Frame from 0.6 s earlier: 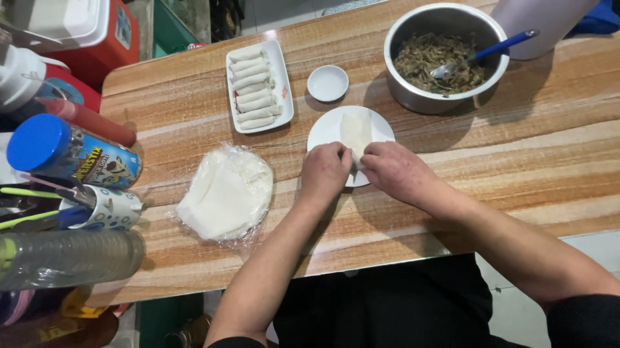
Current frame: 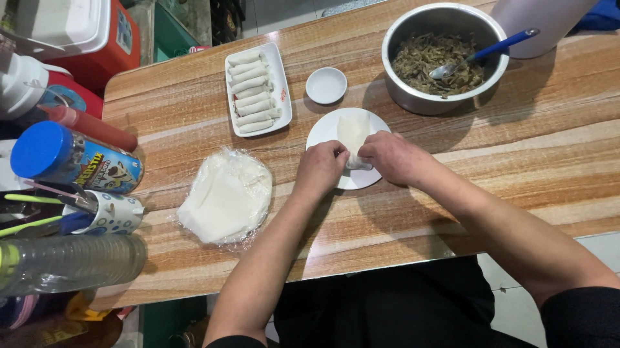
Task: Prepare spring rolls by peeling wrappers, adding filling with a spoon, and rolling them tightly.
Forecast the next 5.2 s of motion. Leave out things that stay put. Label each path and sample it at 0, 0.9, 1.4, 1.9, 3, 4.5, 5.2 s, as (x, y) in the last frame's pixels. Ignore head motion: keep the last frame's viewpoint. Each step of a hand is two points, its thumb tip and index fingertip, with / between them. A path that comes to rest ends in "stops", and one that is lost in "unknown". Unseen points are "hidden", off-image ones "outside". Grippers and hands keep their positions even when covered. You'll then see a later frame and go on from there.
left hand: (348, 152)/(345, 154) (349, 152)/(342, 154) (350, 153)/(346, 147) (350, 156)/(345, 139) (347, 146)/(343, 146) (353, 162)/(346, 152) (353, 161)/(350, 151)
right hand: (368, 158)/(361, 158) (362, 171)/(360, 161) (361, 172)/(358, 160) (360, 172)/(356, 161) (362, 161)/(363, 155) (362, 156)/(362, 150) (362, 156)/(362, 149)

